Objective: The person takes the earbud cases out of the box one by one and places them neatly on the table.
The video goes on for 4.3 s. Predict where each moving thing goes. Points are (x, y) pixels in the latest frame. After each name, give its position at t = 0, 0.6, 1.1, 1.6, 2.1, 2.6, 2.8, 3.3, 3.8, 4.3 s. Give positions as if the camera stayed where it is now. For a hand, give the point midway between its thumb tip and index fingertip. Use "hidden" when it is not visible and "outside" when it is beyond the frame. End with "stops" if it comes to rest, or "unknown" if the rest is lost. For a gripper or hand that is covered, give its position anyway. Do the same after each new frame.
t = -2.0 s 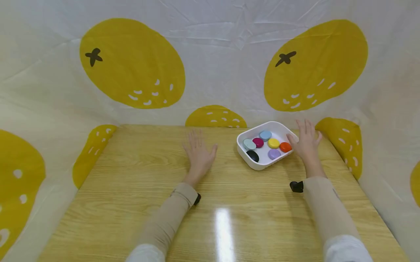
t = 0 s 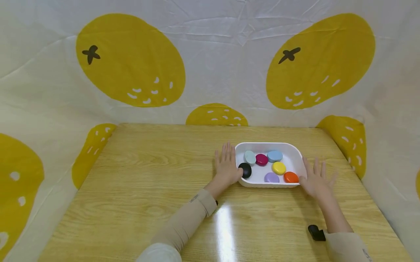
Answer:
white plastic box: (270, 164) (269, 180) (268, 189) stops
black earbud case: (245, 170) (241, 185) (239, 195) (238, 196) (239, 197) (239, 197) (239, 197) (239, 197) (243, 198) (244, 199)
pale mint earbud case: (250, 157) (247, 172) (245, 180) stops
magenta earbud case: (261, 159) (260, 174) (258, 182) stops
lavender earbud case: (272, 178) (270, 196) (269, 206) stops
yellow earbud case: (279, 168) (278, 184) (278, 193) stops
orange earbud case: (291, 178) (291, 196) (291, 206) stops
right hand: (304, 167) (306, 185) (307, 195) (307, 196) (301, 184) stops

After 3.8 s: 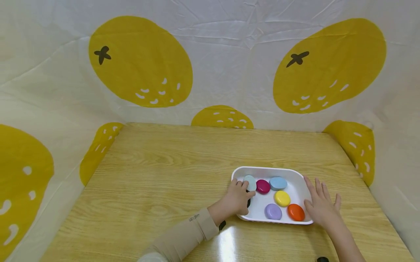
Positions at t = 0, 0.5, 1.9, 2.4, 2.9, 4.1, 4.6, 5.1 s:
black earbud case: (247, 201) (248, 202) (222, 172) stops
left hand: (252, 204) (253, 204) (228, 175) (227, 177) (234, 164) (257, 190) stops

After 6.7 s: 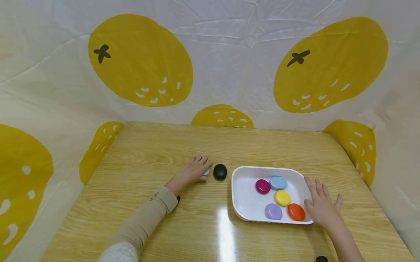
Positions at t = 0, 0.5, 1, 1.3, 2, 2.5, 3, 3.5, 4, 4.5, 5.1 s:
magenta earbud case: (262, 186) (262, 186) (262, 186) (262, 186) (265, 187) (265, 188) (264, 181) (227, 161) (193, 162) (190, 169) (188, 169)
left hand: (210, 172) (218, 167) (252, 175) (265, 185) (269, 193) (269, 192) (268, 186) (230, 165) (196, 164) (192, 171) (196, 166)

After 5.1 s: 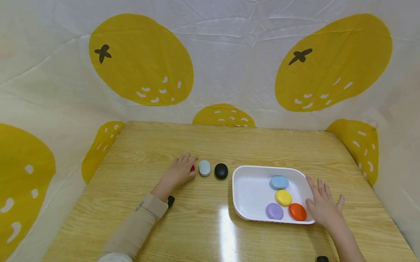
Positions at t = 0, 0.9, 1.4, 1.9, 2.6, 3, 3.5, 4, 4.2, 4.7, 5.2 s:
lavender earbud case: (274, 211) (274, 211) (274, 211) (276, 213) (275, 208) (257, 182) (215, 161) (181, 157) (176, 162) (174, 167) (173, 167)
left hand: (196, 165) (267, 201) (277, 215) (280, 219) (278, 215) (262, 189) (218, 165) (184, 160) (179, 164) (174, 169) (175, 165)

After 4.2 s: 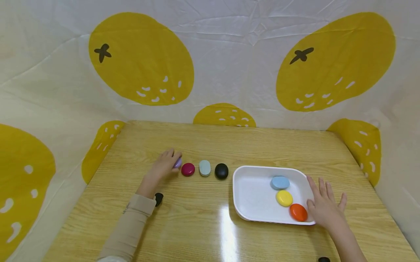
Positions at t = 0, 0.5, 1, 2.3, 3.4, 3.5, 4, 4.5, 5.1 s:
yellow earbud case: (284, 198) (284, 198) (284, 198) (284, 198) (285, 197) (284, 197) (275, 186) (266, 176) (229, 169)
left hand: (179, 164) (175, 168) (176, 165) (281, 196) (288, 210) (287, 208) (280, 204) (268, 186) (233, 175)

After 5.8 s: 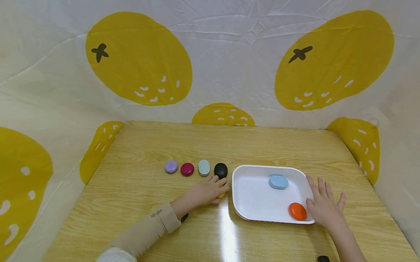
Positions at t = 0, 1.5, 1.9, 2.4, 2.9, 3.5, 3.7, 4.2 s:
left hand: (224, 197) (271, 205) (290, 214) (299, 219) (298, 221) stops

